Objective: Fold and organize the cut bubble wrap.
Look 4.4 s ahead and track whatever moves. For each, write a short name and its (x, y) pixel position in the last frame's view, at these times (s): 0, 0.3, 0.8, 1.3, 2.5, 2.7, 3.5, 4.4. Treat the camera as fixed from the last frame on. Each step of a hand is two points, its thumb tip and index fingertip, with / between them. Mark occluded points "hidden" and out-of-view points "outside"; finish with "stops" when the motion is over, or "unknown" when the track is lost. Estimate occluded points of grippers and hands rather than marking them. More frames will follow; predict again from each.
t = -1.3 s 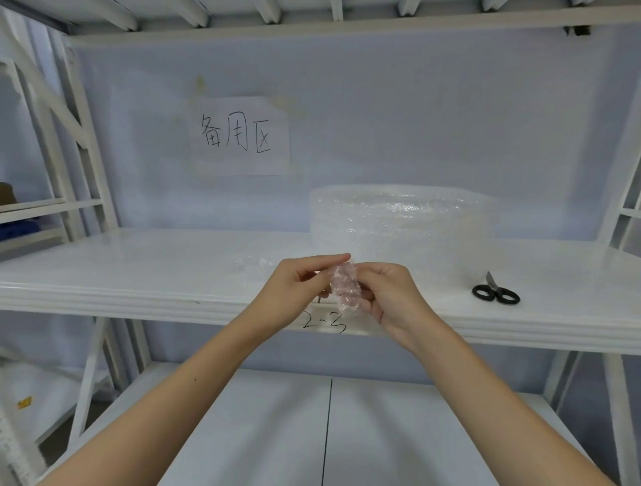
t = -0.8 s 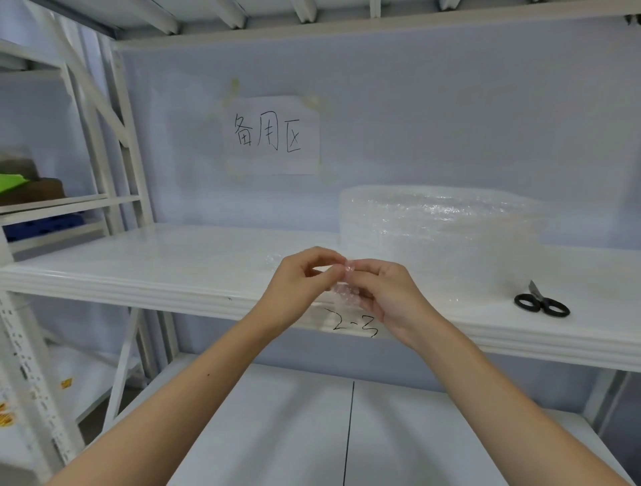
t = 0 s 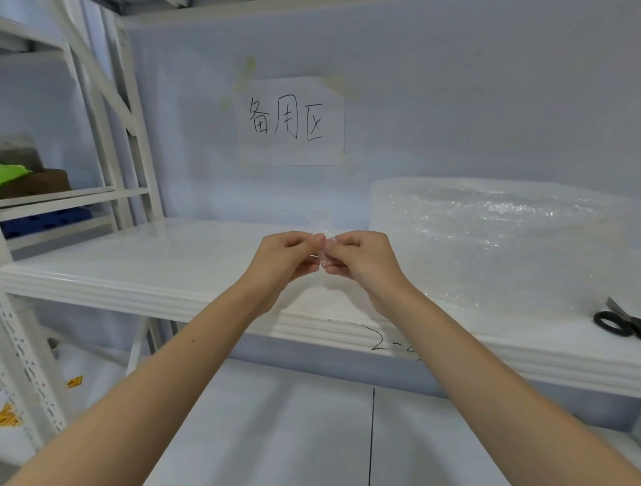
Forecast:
small clear bubble wrap piece: (322, 243) (290, 251) (282, 253) (281, 270) hidden hidden hidden hidden
small clear bubble wrap piece: hidden hidden hidden (328, 269) (314, 259) (319, 257) (322, 259) (304, 247)
left hand: (321, 235)/(329, 248) (286, 244)/(288, 253) (280, 251)/(280, 261) (277, 254)/(273, 262) (295, 251)/(304, 232) (313, 253)/(315, 220) (313, 241)/(318, 232) (294, 245)/(298, 236)
right hand: (325, 245)/(322, 253) (330, 242)/(329, 242) (314, 269)/(325, 250) (349, 254)/(339, 253) (335, 241)/(326, 241) (330, 239)/(322, 241) (323, 232)/(313, 253) (304, 249)/(299, 247)

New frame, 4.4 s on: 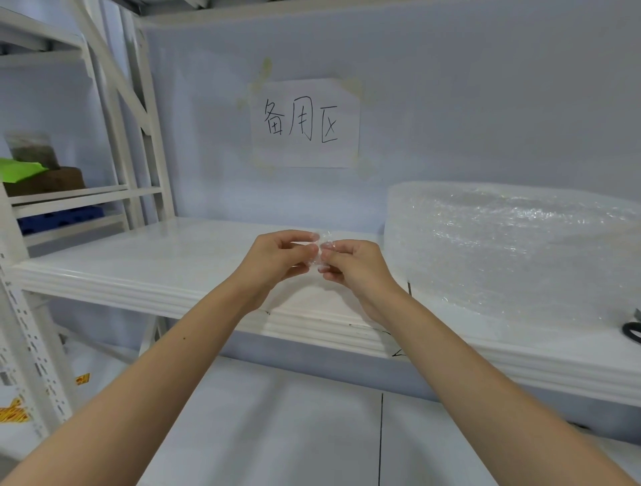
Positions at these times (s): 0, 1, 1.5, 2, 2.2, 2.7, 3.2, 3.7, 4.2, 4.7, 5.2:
small clear bubble wrap piece: (324, 251) (271, 244) (268, 271) (270, 274) (270, 275) (271, 275) (273, 277) hidden hidden hidden hidden
small clear bubble wrap piece: hidden hidden hidden (304, 272) (304, 271) (305, 273) (308, 272) (326, 249) (344, 264) (344, 268) (323, 267)
left hand: (314, 248)/(318, 239) (268, 243)/(262, 236) (255, 258)/(252, 264) (257, 258)/(257, 261) (255, 266)/(259, 270) (255, 267)/(256, 271) (252, 244)/(258, 247) (322, 241)/(326, 218) (338, 233)/(339, 235) (337, 241)/(337, 237) (313, 233)/(311, 230)
right hand: (324, 252)/(319, 250) (325, 252)/(319, 249) (308, 261)/(315, 248) (311, 273)/(319, 274) (314, 274)/(323, 277) (316, 275)/(324, 280) (323, 271)/(327, 281) (332, 236)/(329, 242) (349, 248)/(354, 238) (342, 250)/(344, 257) (326, 272)/(329, 277)

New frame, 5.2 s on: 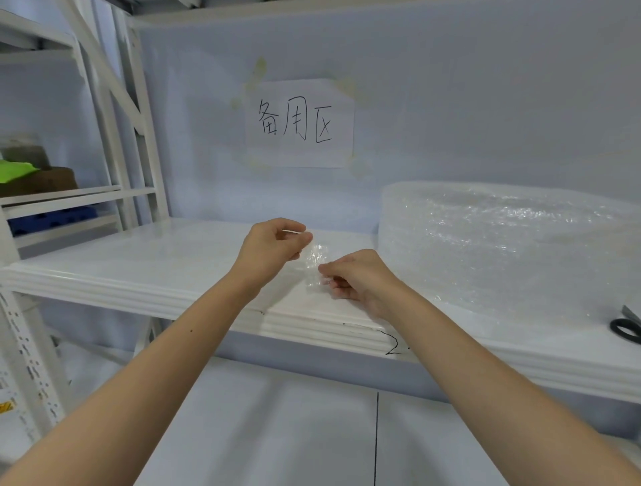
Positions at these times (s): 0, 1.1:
small clear bubble wrap piece: (317, 267) (298, 280)
left hand: (307, 233)/(305, 230) (270, 233)/(287, 230)

